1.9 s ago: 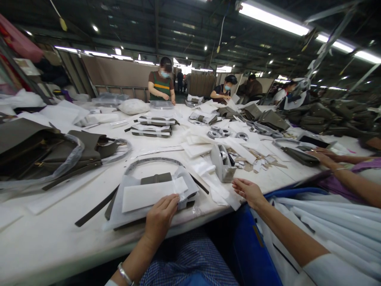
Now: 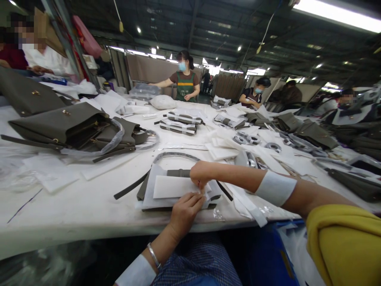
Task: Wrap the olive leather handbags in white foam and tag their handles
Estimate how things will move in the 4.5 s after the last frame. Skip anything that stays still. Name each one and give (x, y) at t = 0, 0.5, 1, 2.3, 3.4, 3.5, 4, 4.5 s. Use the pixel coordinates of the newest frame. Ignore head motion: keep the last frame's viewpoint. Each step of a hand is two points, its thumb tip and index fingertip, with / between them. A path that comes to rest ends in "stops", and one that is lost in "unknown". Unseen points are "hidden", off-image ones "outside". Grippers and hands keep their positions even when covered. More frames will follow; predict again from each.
olive leather handbag wrapped in white foam: (177, 188) (177, 188) (177, 188) (185, 182) (181, 173) (181, 174) (183, 175) (180, 171)
narrow white foam strip: hidden hidden hidden (232, 173) (233, 175) (232, 174) (228, 174) (194, 186)
left hand: (202, 204)/(207, 198) (202, 203)/(207, 198) (201, 202)/(208, 197) (172, 201)/(179, 189) (163, 198)/(160, 182) (164, 198)/(161, 182) (164, 198)/(162, 181) (164, 195)/(159, 179)
right hand: (203, 190)/(202, 187) (199, 185)/(198, 176) (201, 180)/(194, 174) (200, 204)/(201, 201) (228, 190)/(224, 183) (231, 190)/(228, 184) (227, 182)/(225, 183) (185, 196)/(189, 179)

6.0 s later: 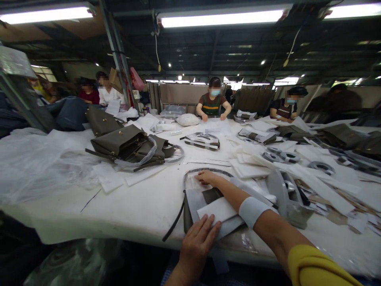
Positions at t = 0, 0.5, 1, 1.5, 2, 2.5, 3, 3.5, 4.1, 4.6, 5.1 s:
narrow white foam strip: (196, 187) (206, 210) (213, 226) (210, 226) (209, 218) (207, 220) (206, 220) (207, 220) (209, 222) (208, 229) (209, 232)
left hand: (211, 234)/(220, 224) (213, 235)/(219, 222) (213, 238)/(209, 218) (216, 246)/(213, 223) (211, 240)/(216, 225) (204, 231)/(213, 220) (207, 232)/(208, 214) (207, 232)/(208, 212) (207, 231)/(209, 212) (206, 227)/(211, 215) (203, 226)/(210, 216)
right hand: (193, 175)/(194, 177) (202, 205)/(200, 206) (220, 227)/(212, 228) (222, 241)/(216, 243) (204, 198)/(202, 200) (203, 200)/(198, 199) (213, 232)/(206, 215) (213, 225)/(210, 226) (215, 234)/(209, 232) (222, 259)/(210, 252) (214, 255)/(206, 254)

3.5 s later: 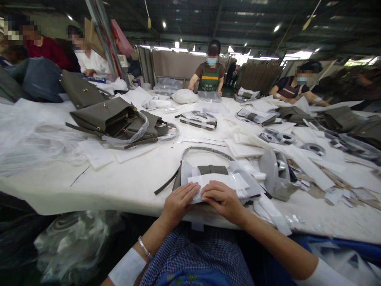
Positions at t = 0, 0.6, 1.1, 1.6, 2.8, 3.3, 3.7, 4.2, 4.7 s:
narrow white foam strip: (198, 195) (199, 197) (197, 202) (197, 204) (196, 188) stops
piece of clear tape: hidden hidden hidden hidden hidden hidden hidden (289, 171) (291, 201)
left hand: (198, 204)/(200, 187) (198, 204)/(201, 188) (197, 200)/(202, 190) (194, 199)/(202, 191) stops
right hand: (204, 199)/(201, 200) (205, 206)/(200, 205) (210, 226)/(200, 221) (203, 223)/(195, 222) (199, 185)/(200, 186) (221, 179)/(217, 177) unknown

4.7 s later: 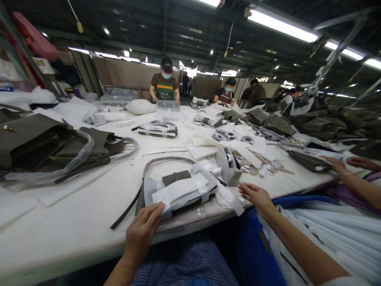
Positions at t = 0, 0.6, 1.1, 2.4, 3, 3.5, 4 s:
piece of clear tape: (239, 185) (222, 190) (164, 201) (162, 196) (160, 195) hidden hidden
left hand: (158, 215)/(164, 205) (159, 215)/(164, 205) (159, 214)/(163, 205) (158, 216)/(164, 207) (158, 217)/(165, 207) (162, 224)/(167, 211) (140, 200)/(138, 190)
right hand: (239, 183)/(239, 185) (226, 193)/(222, 192) (167, 207)/(173, 201) (159, 197)/(161, 188) (159, 195)/(154, 181) (157, 178)/(160, 183) (194, 172)/(197, 165)

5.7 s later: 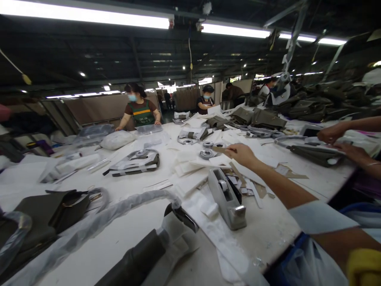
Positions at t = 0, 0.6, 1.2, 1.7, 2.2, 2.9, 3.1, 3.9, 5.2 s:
brown cardboard tag strip: (221, 150) (198, 150) outside outside outside outside outside outside outside
right hand: (228, 152)/(226, 153) (201, 151)/(201, 151) outside outside outside outside outside outside unknown

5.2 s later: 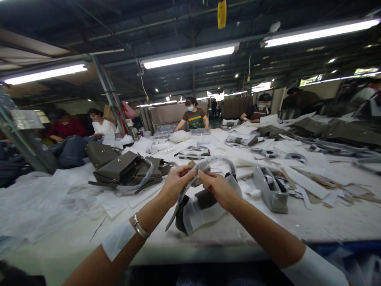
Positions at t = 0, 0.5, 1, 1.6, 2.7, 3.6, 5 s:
brown cardboard tag strip: (193, 168) (199, 175) (199, 175) (198, 174) (196, 177) (195, 175) (198, 180)
piece of clear tape: hidden hidden hidden hidden (274, 181) (280, 210) (202, 184)
left hand: (198, 170)/(197, 167) (199, 173)/(197, 171) (199, 175)/(197, 173) (196, 179)/(197, 169) (198, 177)/(194, 174) (198, 175)/(193, 173) (198, 184)/(196, 179)
right hand: (199, 171)/(197, 176) (201, 180)/(201, 177) (199, 177)/(201, 181) (197, 175)/(200, 180) (271, 180)/(270, 182) (278, 206)/(283, 210) (202, 183)/(200, 186)

